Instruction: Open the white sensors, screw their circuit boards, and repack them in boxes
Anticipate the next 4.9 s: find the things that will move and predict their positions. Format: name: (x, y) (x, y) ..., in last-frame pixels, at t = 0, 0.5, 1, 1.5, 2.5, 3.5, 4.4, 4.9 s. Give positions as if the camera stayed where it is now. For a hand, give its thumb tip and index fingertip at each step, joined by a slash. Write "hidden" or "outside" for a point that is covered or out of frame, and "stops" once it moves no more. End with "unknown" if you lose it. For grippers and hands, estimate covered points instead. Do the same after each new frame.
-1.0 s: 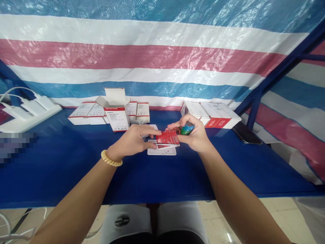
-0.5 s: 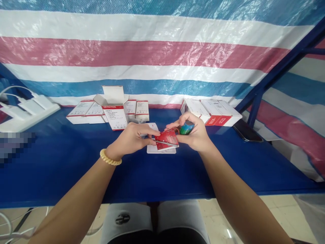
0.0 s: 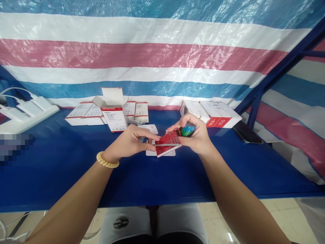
red circuit board with green battery: (170, 142) (167, 135) (167, 136) (167, 134) (165, 135) (163, 133) (159, 133) (157, 130)
left hand: (158, 149)/(162, 141) (160, 149)/(156, 135) (160, 150)/(153, 136) (160, 147)/(148, 144) (159, 147)/(144, 142) (159, 138)/(156, 133) (156, 143)/(158, 127) (152, 126)/(149, 123)
right hand: (172, 139)/(183, 128) (169, 133)/(184, 126) (171, 133)/(187, 128) (171, 133)/(188, 130) (169, 136)/(187, 129) (166, 137)/(178, 135) (162, 133)/(171, 131) (169, 130)/(170, 123)

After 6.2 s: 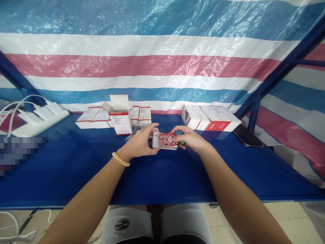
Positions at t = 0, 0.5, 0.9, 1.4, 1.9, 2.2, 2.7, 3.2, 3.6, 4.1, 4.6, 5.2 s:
red circuit board with green battery: (167, 140) (163, 137) (161, 143) (162, 146) (163, 148) (162, 149) (164, 150) stops
white sensor back casing: (168, 148) (162, 144) (161, 150) (165, 152) (164, 154) (164, 155) (165, 157) stops
left hand: (159, 149)/(160, 125) (160, 144)/(162, 127) (159, 153)/(160, 139) (163, 152)/(161, 149) (159, 153)/(164, 147) (159, 154)/(162, 147) (160, 157)/(165, 148) (160, 159)/(165, 149) (159, 159)/(164, 150) stops
right hand: (172, 139)/(171, 134) (164, 137)/(165, 132) (162, 142)/(166, 137) (166, 141)/(166, 137) (166, 145)/(167, 142) (167, 147)/(168, 144) (171, 143)/(172, 146) (170, 151)/(165, 142) (171, 158)/(164, 148) (172, 156)/(165, 149) (172, 155)/(168, 152) (173, 157)/(167, 152)

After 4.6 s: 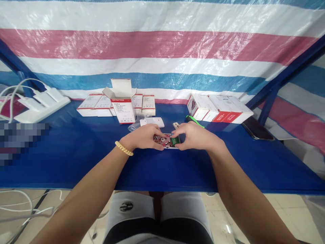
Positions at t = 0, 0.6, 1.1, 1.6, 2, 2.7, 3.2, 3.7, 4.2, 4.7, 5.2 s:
left hand: (164, 149)/(168, 140) (164, 150)/(167, 142) (163, 150)/(166, 141) (163, 151)/(167, 141) (163, 150)/(165, 141) (168, 151)/(167, 139) (147, 120)/(152, 116) (150, 124)/(157, 120) (150, 124)/(157, 122) (153, 126)/(158, 123) (160, 126)/(165, 121)
right hand: (176, 145)/(172, 142) (177, 147)/(171, 142) (175, 146)/(169, 137) (175, 149)/(169, 139) (176, 144)/(170, 138) (182, 122)/(183, 123) (178, 126)/(174, 126) (187, 122)/(180, 120) (183, 125)/(179, 126) (185, 126)/(184, 127) (177, 120)/(177, 123)

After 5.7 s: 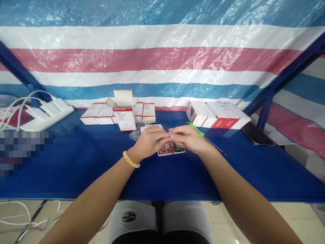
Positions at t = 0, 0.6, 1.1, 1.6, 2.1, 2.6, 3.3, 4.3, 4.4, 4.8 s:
red circuit board with green battery: (170, 148) (170, 148) (170, 148) (170, 148) (170, 148) (171, 146) (178, 159) (178, 153) (176, 147) (176, 144)
white sensor back casing: (171, 153) (171, 153) (171, 153) (171, 153) (171, 153) (172, 152) (177, 164) (178, 160) (177, 153) (177, 149)
green and black screwdriver: (201, 134) (196, 125) (195, 118) (189, 119) (188, 119) (204, 116) (190, 126) (184, 129) (180, 127) (183, 123)
tiny screw: hidden hidden hidden (162, 125) (160, 124) (172, 126) (175, 150) hidden hidden hidden
left hand: (171, 139)/(173, 137) (161, 130)/(161, 131) (163, 128)/(162, 128) (162, 126)/(160, 125) (161, 124)/(158, 125) (166, 146)/(163, 127) (170, 163)/(178, 144) (172, 162)/(172, 149) (173, 157)/(169, 144) (173, 155)/(169, 142)
right hand: (168, 134)/(168, 139) (191, 129)/(196, 130) (199, 108)/(208, 110) (192, 109)/(196, 115) (191, 110)/(195, 115) (209, 103)/(217, 109) (194, 113)/(206, 94) (189, 120)/(191, 99) (186, 122)/(180, 110) (183, 117)/(184, 115)

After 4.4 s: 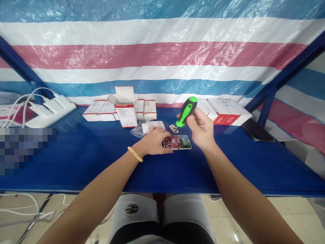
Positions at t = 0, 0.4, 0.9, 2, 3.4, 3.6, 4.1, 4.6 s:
green and black screwdriver: (181, 123) (183, 119) (189, 117) (192, 116) (194, 115) (198, 114) (193, 116) (186, 122)
left hand: (173, 152)/(170, 141) (173, 150)/(170, 138) (174, 140)/(170, 137) (171, 136)/(166, 139) stops
right hand: (186, 118)/(181, 106) (184, 113)/(185, 111) (194, 111)/(197, 107) (198, 109)/(201, 106) (201, 106)/(201, 102) (206, 105)/(204, 104) (200, 108)/(199, 105) (194, 119)/(190, 107)

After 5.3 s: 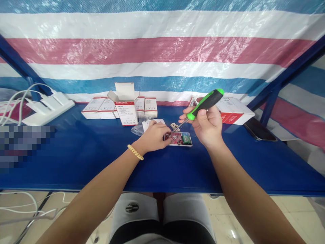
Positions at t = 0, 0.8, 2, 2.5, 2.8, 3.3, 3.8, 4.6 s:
red circuit board with green battery: (178, 138) (178, 139) (181, 145) stops
white sensor back casing: (179, 144) (179, 145) (181, 151) stops
green and black screwdriver: (191, 116) (195, 114) (196, 116) (190, 120) (190, 120) (188, 120) (187, 121) (186, 121)
left hand: (173, 138)/(170, 137) (171, 135)/(169, 138) (172, 151)/(176, 138) (171, 152)/(177, 144) stops
right hand: (200, 110)/(197, 102) (206, 108)/(201, 99) (204, 108)/(199, 102) (195, 111)/(193, 110) (194, 111)/(193, 111) (193, 112)/(192, 111) (189, 113)/(191, 111) (186, 115)/(190, 109)

